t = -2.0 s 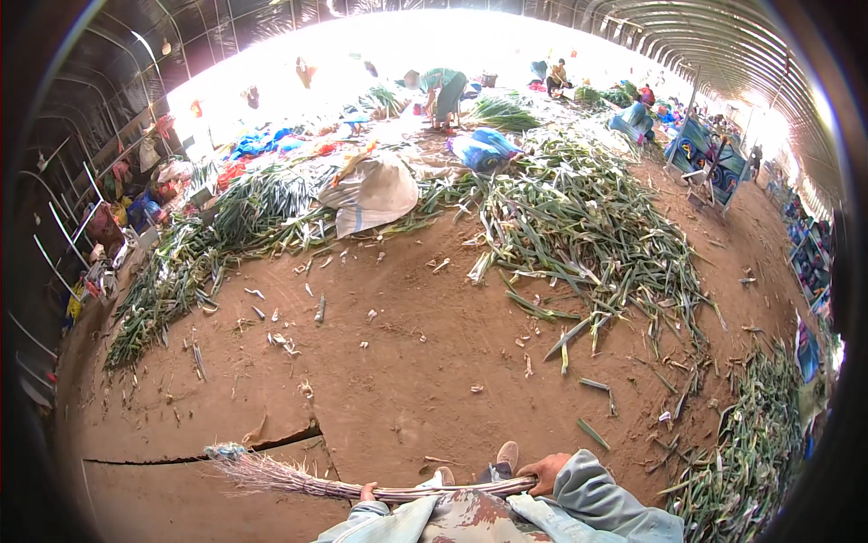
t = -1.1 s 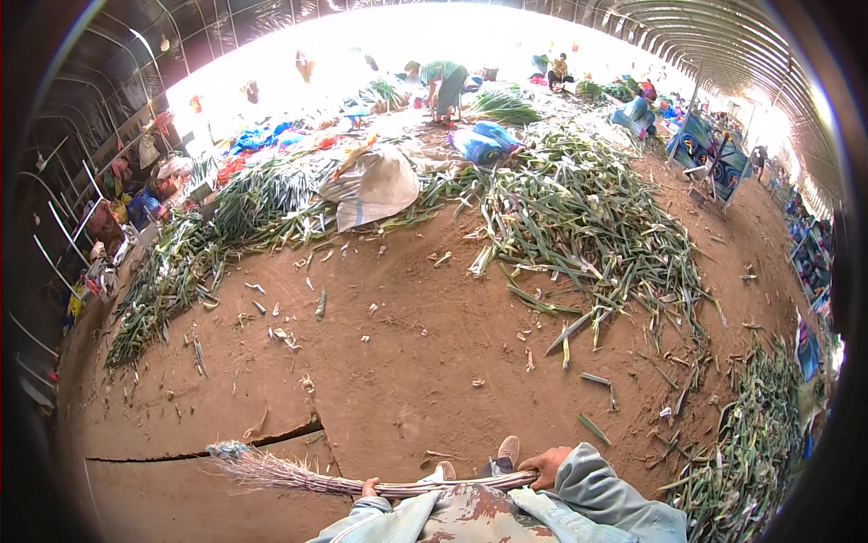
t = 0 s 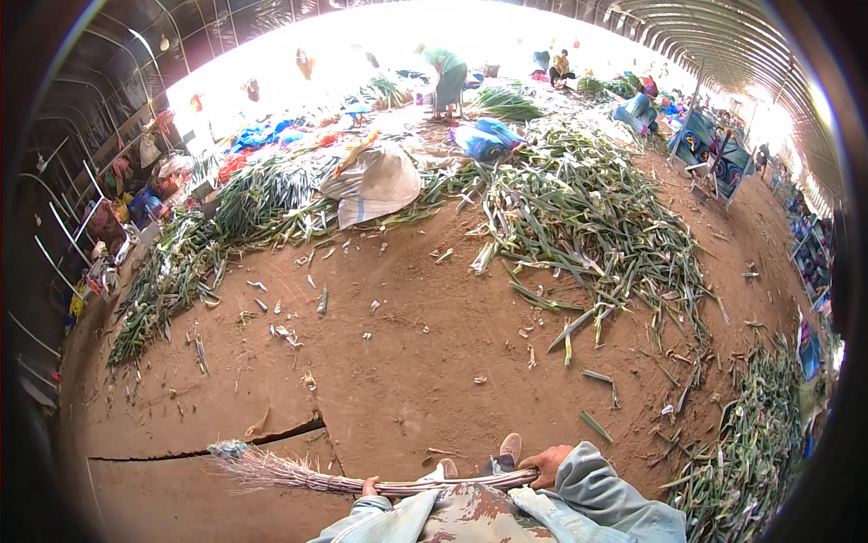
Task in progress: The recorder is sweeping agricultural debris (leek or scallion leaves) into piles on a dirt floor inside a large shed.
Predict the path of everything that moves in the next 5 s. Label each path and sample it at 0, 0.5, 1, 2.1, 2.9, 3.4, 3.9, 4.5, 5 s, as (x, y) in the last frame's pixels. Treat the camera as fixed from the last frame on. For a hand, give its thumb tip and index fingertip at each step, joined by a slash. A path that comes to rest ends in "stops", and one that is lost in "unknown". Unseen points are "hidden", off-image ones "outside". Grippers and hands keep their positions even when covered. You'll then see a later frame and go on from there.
twig broom: (350, 485) (351, 485) (352, 487) (351, 485) (350, 487) (346, 492) (342, 488) (354, 477) (387, 456)
left hand: (373, 473)/(376, 474) (372, 472)/(375, 477) (373, 473)/(374, 478) (371, 472)/(374, 478) (368, 477)/(377, 482) (368, 481)/(371, 485) (364, 478)/(370, 482) (372, 468)/(378, 473) (399, 448)/(399, 453)
right hand: (533, 484)/(521, 469) (534, 487)/(523, 470) (532, 491)/(523, 473) (530, 484)/(519, 468) (525, 482)/(515, 465) (517, 471)/(506, 456) (508, 458)/(497, 444) (523, 453)/(515, 439) (570, 451)/(560, 437)

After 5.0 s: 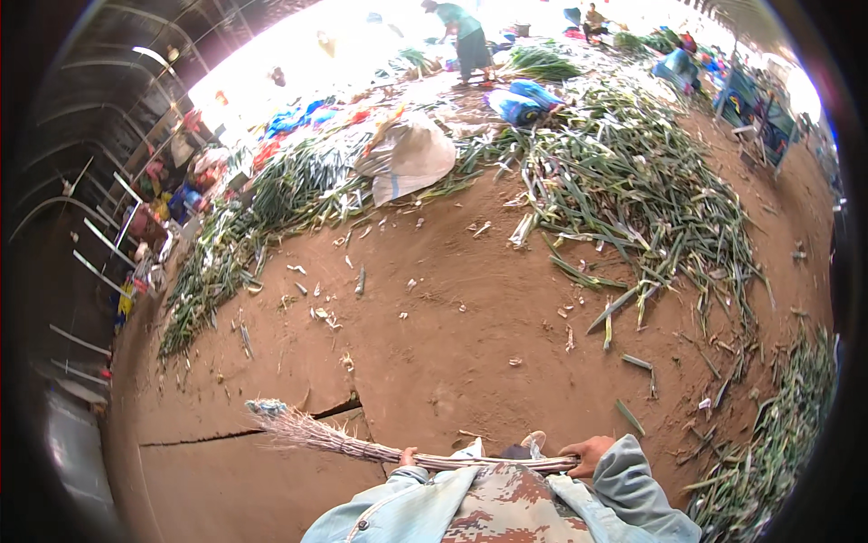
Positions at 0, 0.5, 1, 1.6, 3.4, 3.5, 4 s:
twig broom: (391, 455) (456, 390) (559, 354) (618, 483) (667, 444) (670, 453) (694, 535)
left hand: (411, 442)/(412, 447) (465, 395)/(463, 402) (557, 383)/(553, 388) (592, 521)/(584, 523) (645, 435)/(639, 441) (649, 442)/(643, 447) (671, 525)/(663, 530)
right hand: (567, 474)/(562, 454) (594, 506)/(602, 490) outside/(541, 541) outside outside outside unknown

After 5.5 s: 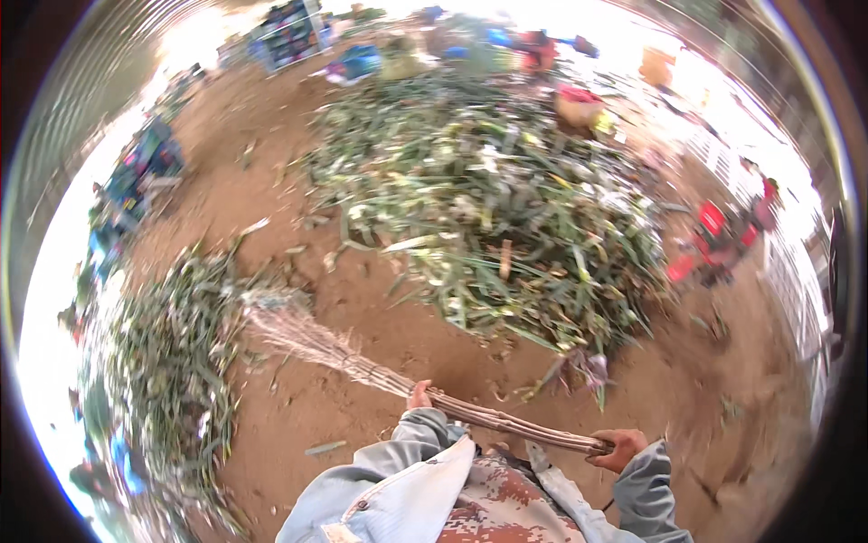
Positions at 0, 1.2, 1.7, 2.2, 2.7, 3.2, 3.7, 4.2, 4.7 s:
twig broom: (407, 390) (337, 219) (339, 184) (329, 171) (321, 144) (274, 135) (295, 117) (253, 109) (217, 125)
left hand: (421, 377)/(426, 383) (383, 242)/(388, 246) (368, 204)/(372, 212) (363, 188)/(365, 190) (345, 149)/(344, 157) (291, 148)/(291, 154) (311, 116)/(311, 127) (265, 103)/(266, 111) (225, 130)/(226, 132)
right hand: (588, 463)/(592, 441) (440, 151)/(446, 150) (444, 150)/(449, 149) (395, 123)/(401, 119) (381, 134)/(391, 136) (316, 109)/(322, 115) (311, 103)/(319, 106) (290, 91)/(295, 95) (249, 97)/(251, 101)

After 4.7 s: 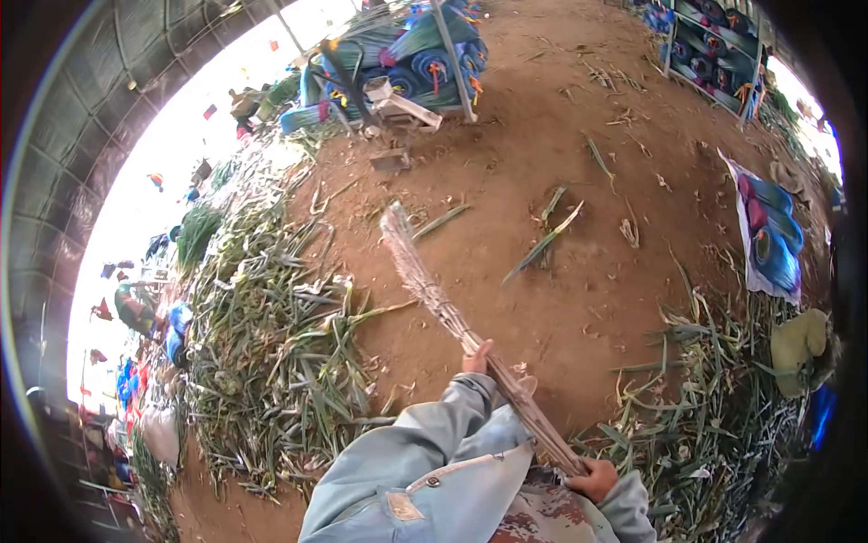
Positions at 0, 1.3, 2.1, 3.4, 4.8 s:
twig broom: (468, 339) (650, 485) (672, 403) (624, 441) (532, 463)
left hand: (489, 342)/(485, 349) (629, 514)/(622, 506) (646, 445)/(635, 441) (591, 456)/(577, 453) (505, 450)/(506, 453)
right hand: (565, 483)/(569, 464) outside outside (395, 469)/(409, 486) (392, 305)/(380, 313)

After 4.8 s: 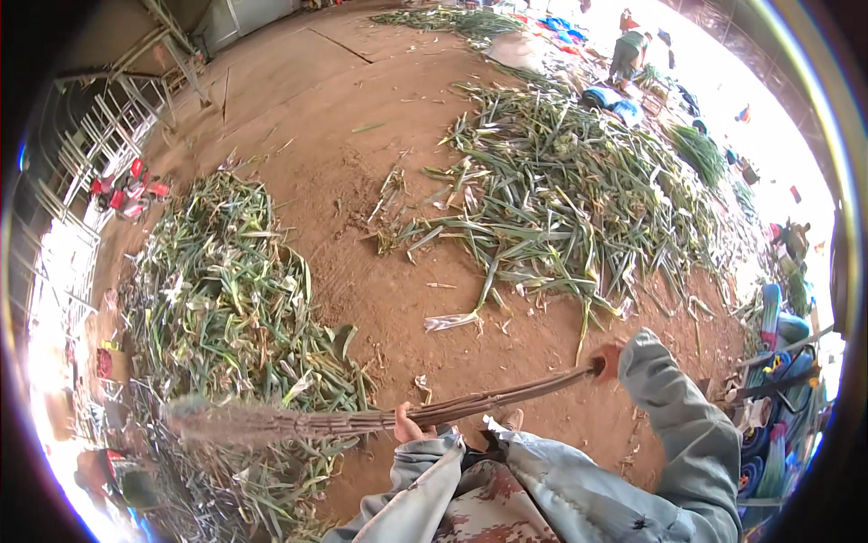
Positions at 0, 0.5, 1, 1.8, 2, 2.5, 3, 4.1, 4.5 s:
twig broom: (387, 421) (470, 356) (562, 310) (564, 277) (538, 251) (545, 212) (533, 192) (503, 124) (494, 113)
left hand: (413, 406)/(408, 404) (480, 355)/(481, 362) (563, 338)/(560, 346) (585, 324)/(575, 331) (544, 280)/(541, 287) (554, 253)/(550, 263) (553, 226)/(544, 236) (517, 149)/(510, 156) (497, 135)/(489, 142)
right hand: (593, 383)/(592, 366) (627, 444)/(619, 422) (634, 448)/(637, 435) (616, 457)/(615, 452) (624, 385)/(624, 377) (608, 291)/(615, 292) (587, 337)/(586, 337) (526, 166)/(534, 179) (503, 127)/(509, 138)

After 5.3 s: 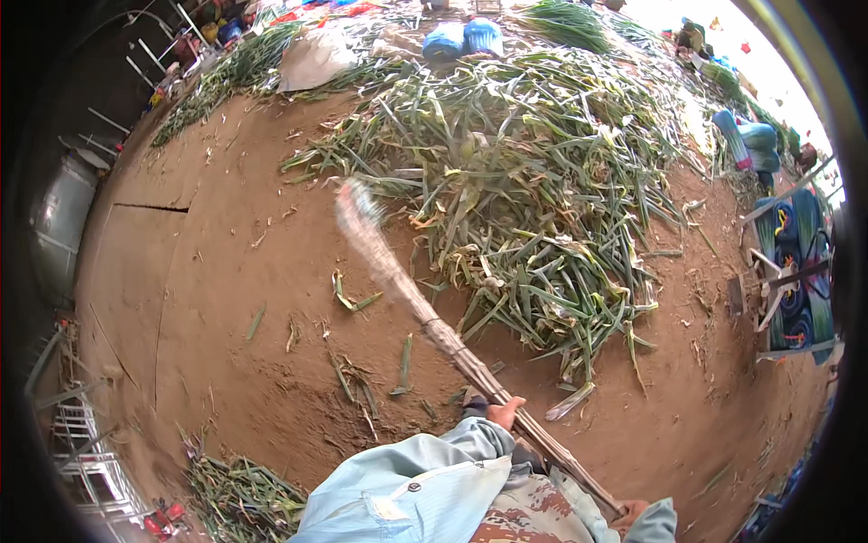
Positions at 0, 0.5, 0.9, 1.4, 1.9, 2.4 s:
twig broom: (468, 364) (526, 415) (628, 453) (619, 463) (695, 465) (712, 454)
left hand: (519, 398)/(514, 406) (541, 408)/(538, 415) (624, 445)/(619, 450) (615, 452)/(614, 458) (677, 445)/(672, 452) (705, 452)/(702, 456)
right hand: (612, 526)/(615, 513) (630, 536)/(640, 517) outside outside outside (732, 529)/(735, 523)

